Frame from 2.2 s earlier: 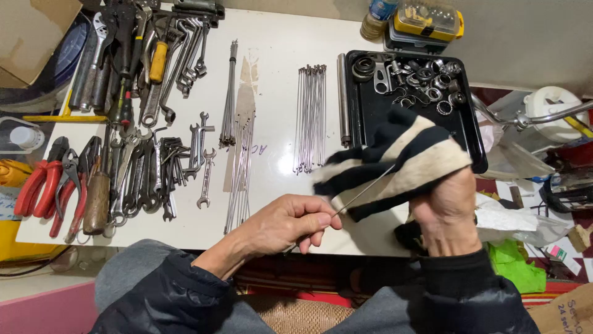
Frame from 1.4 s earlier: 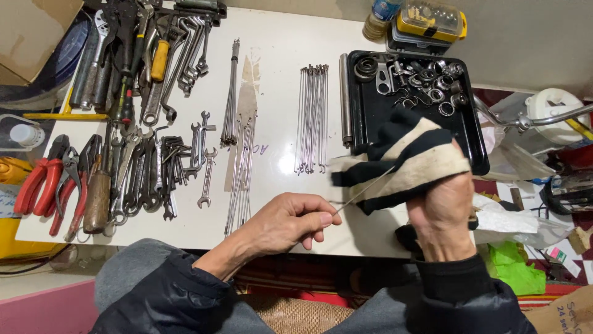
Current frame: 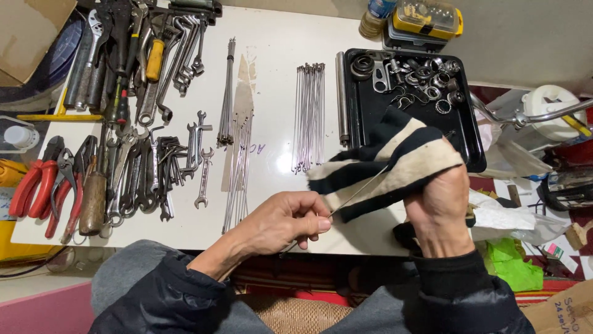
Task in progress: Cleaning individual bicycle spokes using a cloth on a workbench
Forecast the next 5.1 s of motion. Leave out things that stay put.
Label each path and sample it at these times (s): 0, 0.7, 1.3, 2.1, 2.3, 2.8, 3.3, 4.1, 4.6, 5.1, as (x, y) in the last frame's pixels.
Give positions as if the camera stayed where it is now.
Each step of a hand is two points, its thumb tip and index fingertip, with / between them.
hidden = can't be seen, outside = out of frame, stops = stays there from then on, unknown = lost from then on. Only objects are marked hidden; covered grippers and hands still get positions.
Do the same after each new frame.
black and cream striped cloth: (389, 165) (386, 167) (394, 166) (375, 177) (383, 198) (374, 202) (365, 206) (382, 196) (375, 222) (349, 238)
metal bicycle spoke: (352, 197) (320, 175) (331, 184) (325, 192) (328, 194) (325, 200) (323, 201) (326, 197) (309, 177) (293, 147)
left hand: (331, 225)/(330, 221) (309, 180)/(306, 192) (315, 191)/(308, 206) (316, 196)/(308, 211) (316, 200)/(309, 213) (315, 204)/(310, 218) (315, 204)/(309, 219) (317, 203)/(317, 205) (296, 174)/(296, 172) (316, 185)/(314, 165)
right hand: (421, 143)/(411, 136) (402, 144)/(398, 134) (420, 158)/(417, 141) (395, 167)/(390, 152) (407, 162)/(399, 156) (392, 174)/(382, 175) (387, 170)/(380, 173) (399, 173)/(386, 173) (421, 224)/(373, 201) (337, 230)/(335, 234)

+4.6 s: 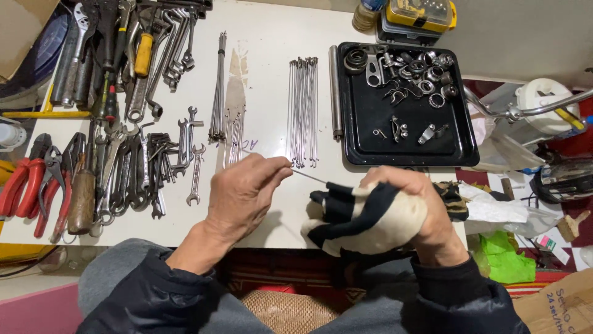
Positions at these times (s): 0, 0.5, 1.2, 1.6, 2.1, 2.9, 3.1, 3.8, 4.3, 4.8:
black and cream striped cloth: (368, 218) (342, 234) (348, 193) (389, 175) (395, 167) (397, 165) (407, 166) (358, 192) (357, 186) (400, 156)
metal bicycle spoke: (301, 173) (285, 143) (362, 150) (363, 189) (367, 187) (381, 173) (391, 169) (383, 147) (381, 147) (391, 160)
left hand: (288, 170)/(290, 169) (309, 181)/(307, 160) (316, 199)/(327, 195) (326, 219)/(336, 221) (319, 219)/(329, 224) (320, 219)/(330, 222) (314, 220)/(323, 222) (316, 210)/(323, 207) (314, 208)/(313, 197) (316, 217)/(323, 221)
right hand: (413, 219)/(366, 197) (330, 226)/(328, 230) (355, 187)/(347, 174) (419, 156)/(415, 142) (434, 140)/(422, 120) (439, 138)/(430, 125) (446, 133)/(439, 121) (369, 165)/(361, 152) (352, 172)/(342, 160) (434, 139)/(430, 118)

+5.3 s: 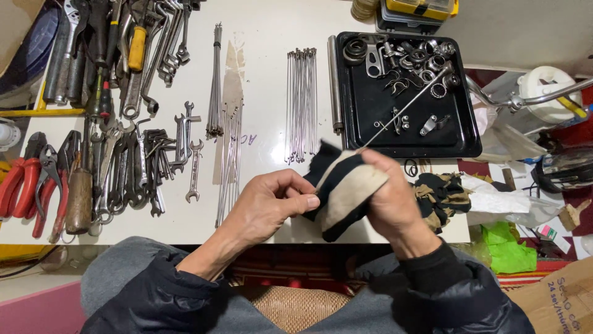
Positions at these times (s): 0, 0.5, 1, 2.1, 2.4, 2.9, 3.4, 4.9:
black and cream striped cloth: (345, 188) (367, 174) (394, 156) (348, 184) (381, 163) (348, 186) (368, 169) (347, 181)
metal bicycle spoke: (380, 133) (390, 132) (386, 152) (378, 136) (387, 144) (373, 136) (377, 138) (373, 132)
left hand: (316, 202)/(313, 191) (315, 200)/(326, 202) (318, 216)/(319, 211) (315, 203)/(313, 193) (324, 215)/(328, 210) (317, 210)/(317, 200) (317, 207)/(321, 201) (315, 201)/(314, 196)
right hand: (352, 172)/(345, 160) (376, 159)/(362, 149) (443, 124)/(430, 116) (355, 166)/(346, 161) (412, 134)/(403, 121) (357, 163)/(347, 151) (373, 151)/(364, 143) (346, 162)/(334, 151)

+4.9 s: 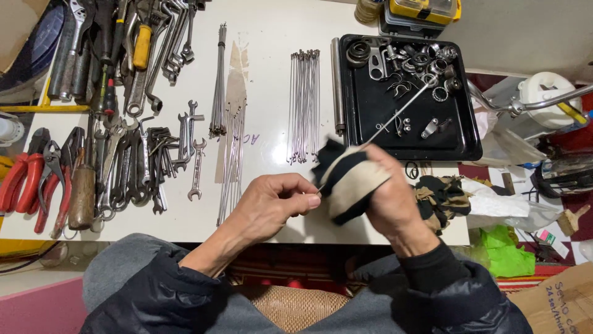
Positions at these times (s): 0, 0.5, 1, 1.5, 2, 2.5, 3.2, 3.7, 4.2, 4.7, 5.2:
black and cream striped cloth: (350, 181) (392, 157) (339, 204) (349, 238) (352, 176) (383, 161) (391, 159) (358, 179) (345, 183) (363, 176) (384, 162)
metal bicycle spoke: (377, 134) (387, 148) (350, 157) (328, 204) (343, 127) (365, 160) (366, 165) (358, 159) (358, 159) (358, 165) (363, 171)
left hand: (318, 200)/(317, 196) (320, 213)/(324, 208) (304, 178)/(310, 170) (306, 172)/(306, 165) (295, 172)/(301, 166) (313, 189)/(321, 191) (317, 194)/(323, 196) (316, 193)/(316, 186) (317, 189)/(324, 190) (314, 189)/(325, 193) (317, 197)/(330, 202)
right hand: (350, 163)/(338, 151) (427, 129)/(422, 122) (353, 179)/(345, 180) (353, 229)/(354, 231) (386, 160)/(362, 144) (420, 131)/(406, 118) (419, 132)/(411, 116) (388, 147)/(370, 145) (353, 175)/(341, 170) (363, 158)/(348, 157) (412, 131)/(390, 111)

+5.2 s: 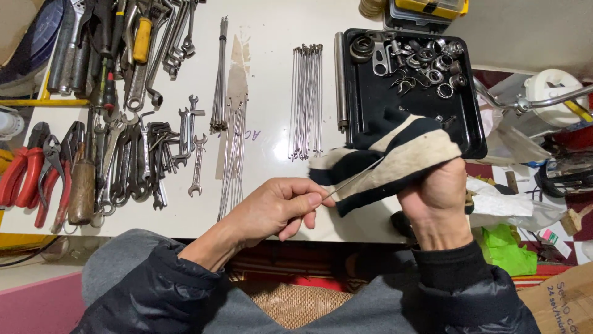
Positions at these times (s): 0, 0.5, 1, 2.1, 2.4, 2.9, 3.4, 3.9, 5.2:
black and cream striped cloth: (387, 161) (380, 165) (350, 185) (371, 172) (356, 185) (358, 179) (390, 157) (344, 188) (419, 137)
metal bicycle spoke: (366, 170) (362, 162) (359, 157) (361, 164) (358, 162) (355, 163) (361, 167) (357, 159) (400, 156)
left hand: (318, 195)/(331, 200) (317, 190)/(323, 186) (316, 186)/(326, 187) (317, 190)/(327, 192) (318, 191)/(324, 187) (318, 193)/(319, 187) (316, 194)/(326, 198) (315, 188)/(325, 191) (317, 207)/(324, 209)
right hand: (417, 129)/(394, 108) (415, 132)/(400, 124) (357, 159)/(344, 153) (382, 161)/(368, 156) (363, 163)/(354, 157) (354, 161)/(345, 155) (420, 134)/(409, 117) (344, 174)/(337, 167) (466, 106)/(455, 89)

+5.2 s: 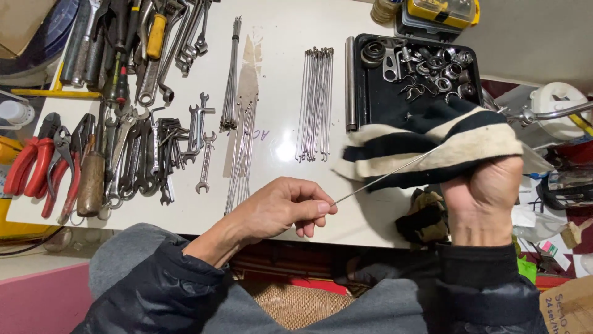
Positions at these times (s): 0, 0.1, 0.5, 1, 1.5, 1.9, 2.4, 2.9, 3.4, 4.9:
black and cream striped cloth: (431, 144) (431, 146) (355, 187) (431, 151) (355, 192) (324, 201) (371, 175) (393, 165) (410, 160) (393, 169)
metal bicycle spoke: (412, 161) (417, 158) (414, 145) (408, 154) (330, 178) (307, 163) (339, 142) (375, 166) (378, 173) (352, 190)
left hand: (327, 208)/(333, 210) (327, 206)/(332, 205) (325, 190)/(324, 183) (315, 192)/(319, 197) (322, 173)/(327, 191) (319, 182)/(322, 185) (319, 169)/(329, 170) (331, 194)/(338, 195) (331, 197)/(339, 208) (334, 205)/(336, 213)
right hand: (480, 115)/(469, 98) (467, 121)/(456, 105) (357, 177)/(360, 176) (467, 128)/(460, 112) (370, 186)/(367, 171) (321, 235)/(316, 217) (378, 177)/(375, 161) (422, 140)/(413, 128) (441, 149)/(438, 155) (415, 163)/(404, 131)

